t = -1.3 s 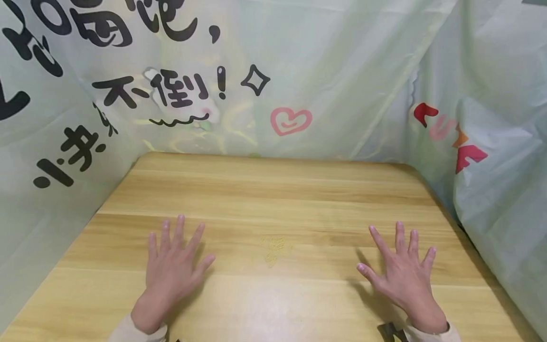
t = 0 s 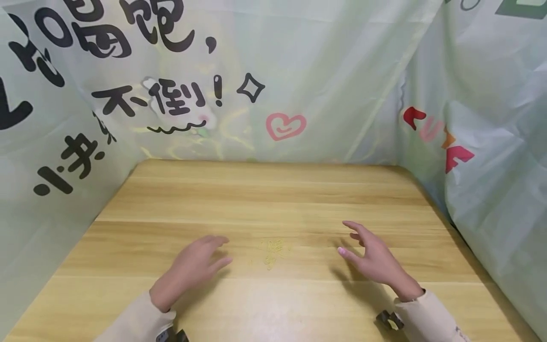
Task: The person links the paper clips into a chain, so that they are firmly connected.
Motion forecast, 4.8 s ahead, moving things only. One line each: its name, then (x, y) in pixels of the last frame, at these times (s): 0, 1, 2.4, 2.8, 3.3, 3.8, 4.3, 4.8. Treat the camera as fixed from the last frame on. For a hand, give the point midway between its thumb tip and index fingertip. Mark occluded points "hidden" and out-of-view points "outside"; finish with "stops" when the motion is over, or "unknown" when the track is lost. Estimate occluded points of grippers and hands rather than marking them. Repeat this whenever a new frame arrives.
left hand: (233, 250) (253, 266) (256, 272) (258, 271) (255, 272) (252, 271) stops
right hand: (347, 236) (307, 244) (290, 255) (291, 255) (299, 257) (298, 256) (302, 257) (305, 256)

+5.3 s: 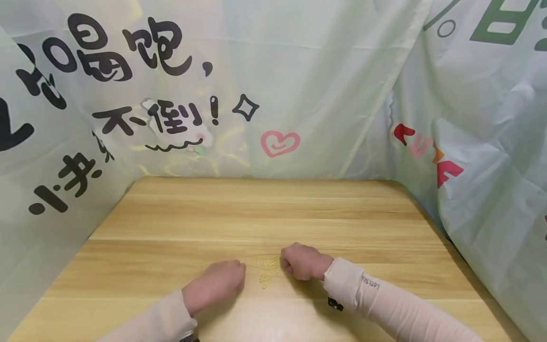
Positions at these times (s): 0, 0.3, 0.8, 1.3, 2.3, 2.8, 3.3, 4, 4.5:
yellow paper clip: hidden hidden hidden hidden (248, 256) (251, 256) (249, 251) (251, 246) (254, 246)
yellow paper clip: hidden hidden hidden hidden (288, 251) (289, 243) (288, 239) (286, 238) (283, 236)
left hand: (240, 284) (237, 287) (238, 286) (239, 286) (249, 273) (254, 266) (253, 256) (257, 250) (259, 251)
right hand: (297, 271) (295, 271) (298, 273) (301, 273) (298, 258) (290, 246) (289, 243) (286, 243) (284, 240)

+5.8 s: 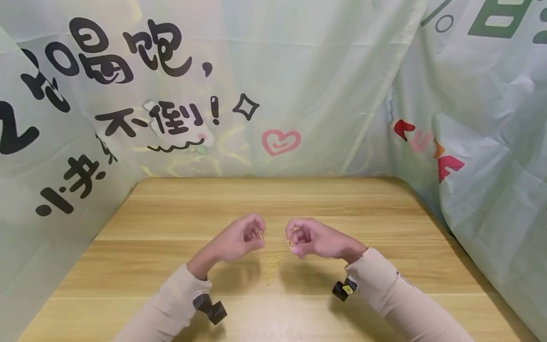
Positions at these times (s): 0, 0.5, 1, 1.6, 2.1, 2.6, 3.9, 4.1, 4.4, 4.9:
yellow paper clip: (262, 236) (273, 231) (277, 226) (281, 226) (284, 227) (285, 227) (281, 225) stops
yellow paper clip: (291, 243) (284, 234) (288, 232) (292, 228) (291, 226) (289, 226) (289, 224) (289, 222) (287, 218) (284, 219)
left hand: (268, 240) (278, 234) (283, 228) (285, 226) (287, 228) (288, 228) (282, 224) (282, 226) (284, 230) (288, 227)
right hand: (295, 251) (289, 237) (294, 234) (297, 231) (295, 229) (295, 229) (296, 225) (297, 222) (294, 218) (289, 219)

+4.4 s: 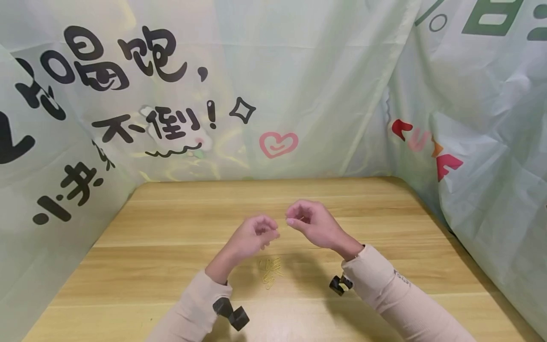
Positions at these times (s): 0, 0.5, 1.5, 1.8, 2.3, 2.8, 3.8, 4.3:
yellow paper clip: (280, 226) (280, 227) (272, 225) (268, 225) stops
yellow paper clip: (285, 220) (282, 221) (281, 223) (276, 228) (268, 233) stops
left hand: (282, 232) (286, 230) (275, 230) (271, 229) stops
right hand: (292, 221) (287, 221) (288, 226) (286, 235) (284, 247) (283, 259) (284, 269) (284, 268)

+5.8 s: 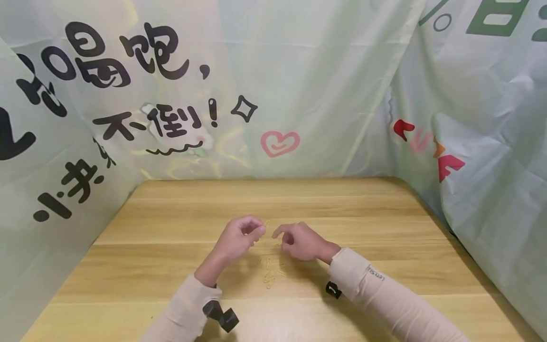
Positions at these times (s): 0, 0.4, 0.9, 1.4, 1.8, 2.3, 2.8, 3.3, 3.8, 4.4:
yellow paper clip: (282, 243) (282, 235) (282, 230) (280, 228) (277, 224) (279, 222) (279, 218) (279, 220) (277, 222) (274, 223)
right hand: (284, 244) (283, 235) (283, 231) (284, 232) (284, 227) (285, 223) (284, 218) (284, 218) (282, 219) (278, 219)

